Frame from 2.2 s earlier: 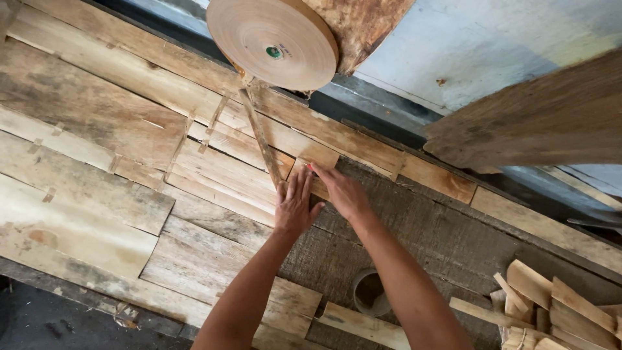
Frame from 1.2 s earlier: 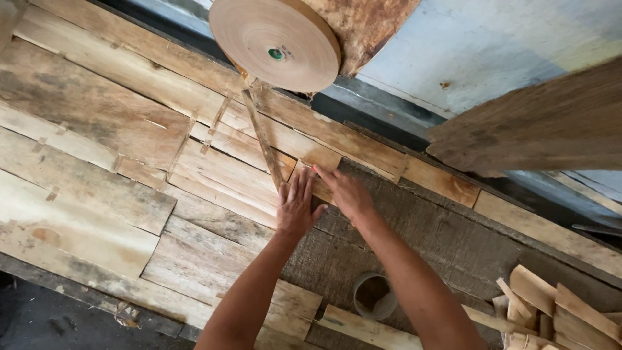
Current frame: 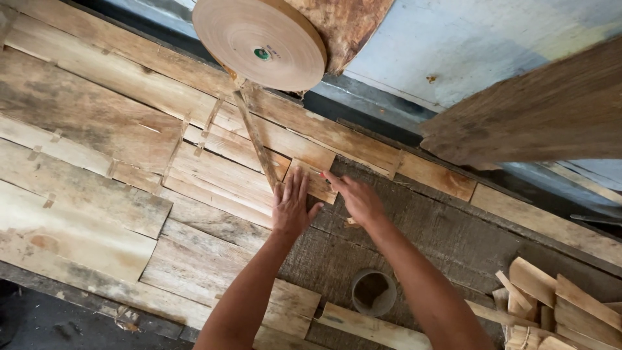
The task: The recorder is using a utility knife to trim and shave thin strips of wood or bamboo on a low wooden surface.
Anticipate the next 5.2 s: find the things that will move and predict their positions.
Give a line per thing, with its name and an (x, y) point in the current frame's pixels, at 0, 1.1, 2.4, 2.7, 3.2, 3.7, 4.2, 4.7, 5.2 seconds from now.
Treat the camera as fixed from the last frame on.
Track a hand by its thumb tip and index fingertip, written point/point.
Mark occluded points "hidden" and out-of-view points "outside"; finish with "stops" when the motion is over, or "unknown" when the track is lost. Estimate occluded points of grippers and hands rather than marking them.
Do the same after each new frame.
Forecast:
red utility knife: (324, 175) (341, 183) (306, 170) (306, 169) (305, 168) (324, 177) (337, 183) (359, 192) (332, 181)
right hand: (341, 189)/(326, 172) (362, 200)/(344, 178) (330, 183)/(310, 165) (326, 180)/(308, 164) (327, 181)/(308, 163) (343, 187)/(326, 172) (361, 199)/(341, 179) (380, 207)/(363, 184) (332, 187)/(338, 182)

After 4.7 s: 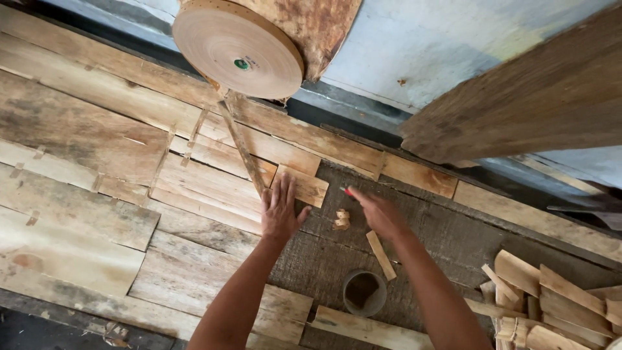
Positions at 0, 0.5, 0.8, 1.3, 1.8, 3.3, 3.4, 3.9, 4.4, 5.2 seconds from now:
red utility knife: (346, 192) (320, 183) (323, 180) (349, 156) (339, 166) (347, 177) (348, 177) (367, 191) (326, 228) (322, 230)
thin wood sliver: hidden hidden (305, 177) (329, 139) hidden hidden hidden hidden hidden hidden
left hand: (310, 206)/(292, 177) (309, 206)/(291, 177) (310, 206)/(291, 178) (309, 207)/(291, 178) (311, 206)/(292, 177) (311, 203)/(293, 176) (304, 198)/(294, 175) (280, 186)/(288, 172) (279, 195)/(290, 176) (287, 191)/(298, 169)
right hand: (367, 205)/(350, 184) (320, 188)/(326, 183) (324, 185)/(330, 182) (345, 160)/(350, 164) (334, 171)/(337, 177) (338, 183)/(336, 183) (339, 182)/(338, 183) (357, 195)/(354, 191) (317, 235)/(315, 233) (314, 238)/(311, 237)

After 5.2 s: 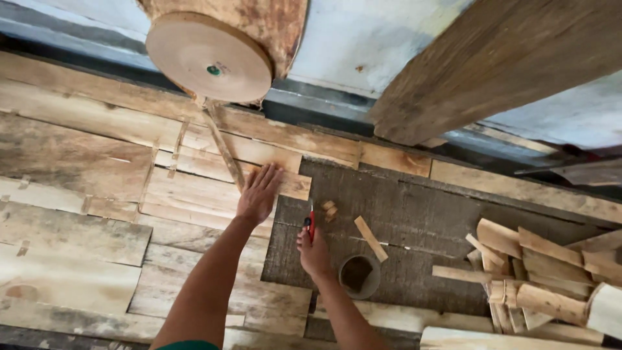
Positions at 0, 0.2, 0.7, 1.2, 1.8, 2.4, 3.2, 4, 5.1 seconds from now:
red utility knife: (310, 223) (309, 221) (310, 213) (294, 194) (290, 191) (288, 192) (289, 207) (317, 284) (385, 308)
left hand: (272, 189)/(279, 167) (275, 190)/(281, 170) (277, 193)/(284, 173) (274, 193)/(282, 175) (274, 191)/(281, 175) (274, 192)/(282, 173) (276, 192)/(282, 175) (290, 242)/(293, 226) (357, 309)/(348, 307)
right hand: (303, 231)/(301, 231) (302, 230)/(302, 228) (304, 221)/(311, 207) (288, 206)/(299, 187) (283, 204)/(295, 184) (281, 207)/(295, 183) (284, 218)/(298, 198) (310, 289)/(317, 279) (380, 319)/(380, 320)

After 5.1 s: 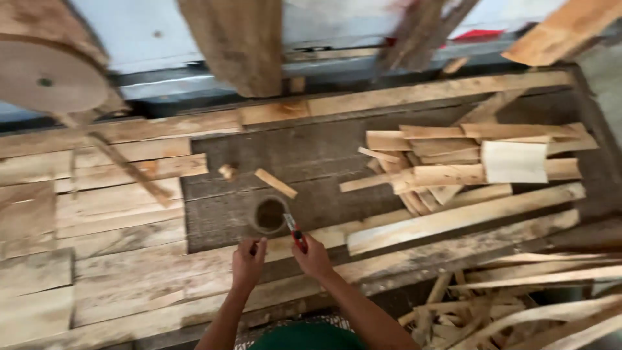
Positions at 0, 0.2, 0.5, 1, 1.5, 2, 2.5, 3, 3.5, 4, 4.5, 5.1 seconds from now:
red utility knife: (297, 235) (310, 233) (321, 233) (345, 228) (421, 191) (464, 144) (456, 144) (456, 144) (482, 146) (462, 168) (407, 184) (345, 188)
long tan veneer strip: (518, 131) (518, 131) (518, 131) (518, 131) (518, 131) (518, 131) (516, 148) (514, 150) (493, 151) (443, 158) (388, 188) (333, 186)
left hand: (266, 240)/(261, 244) (281, 243)/(278, 246) (297, 241)/(295, 242) (321, 230)/(319, 231) (389, 192)/(386, 191) (436, 162)/(433, 161) (447, 156)/(445, 155) (449, 165)/(447, 159) (436, 161)/(438, 161) (378, 184)/(376, 187) (385, 171)/(384, 170) (326, 184)/(327, 186)
right hand: (293, 245)/(298, 247) (305, 244)/(308, 243) (317, 238)/(317, 235) (338, 227)/(340, 229) (415, 187)/(414, 188) (462, 146)/(469, 140) (454, 148)/(460, 141) (454, 147)/(458, 144) (474, 144)/(475, 143) (451, 159)/(457, 158) (402, 189)/(400, 180) (334, 200)/(346, 186)

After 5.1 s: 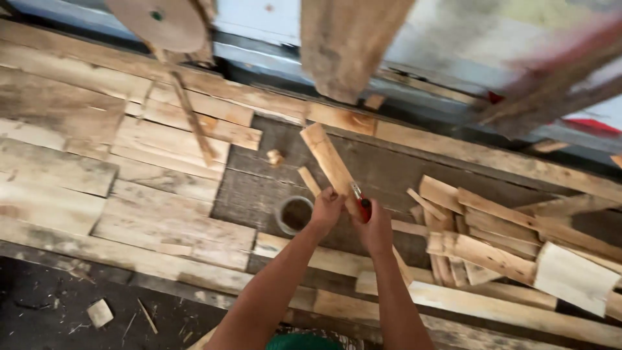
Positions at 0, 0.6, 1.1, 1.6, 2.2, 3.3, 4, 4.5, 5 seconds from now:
red utility knife: (363, 203) (322, 165) (318, 142) stops
long tan veneer strip: (352, 197) (325, 170) (322, 147) (321, 144) (321, 142) (319, 142) stops
left hand: (346, 194)/(345, 196) (277, 163)/(276, 165) (267, 148)/(268, 142) (270, 149)/(269, 141) (270, 155)/(269, 142) (272, 156)/(266, 140) stops
right hand: (348, 213)/(364, 202) (317, 180)/(326, 162) (321, 160)/(324, 138) (320, 156)/(325, 134) (318, 153)/(324, 132) (317, 154)/(323, 134) stops

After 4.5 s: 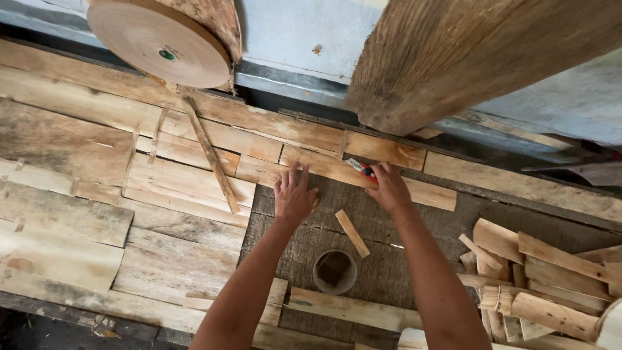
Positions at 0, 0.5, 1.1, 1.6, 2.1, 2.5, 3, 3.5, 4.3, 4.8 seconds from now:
long tan veneer strip: (367, 177) (366, 179) (368, 179) (372, 179) (373, 179) (379, 182) (374, 180) (369, 177) stops
right hand: (365, 191)/(372, 166) (366, 192)/(371, 166) (368, 195)/(375, 165) (372, 195)/(377, 164) (372, 194)/(377, 164) (378, 198)/(385, 168) (372, 194)/(379, 166) (370, 192)/(374, 165) stops

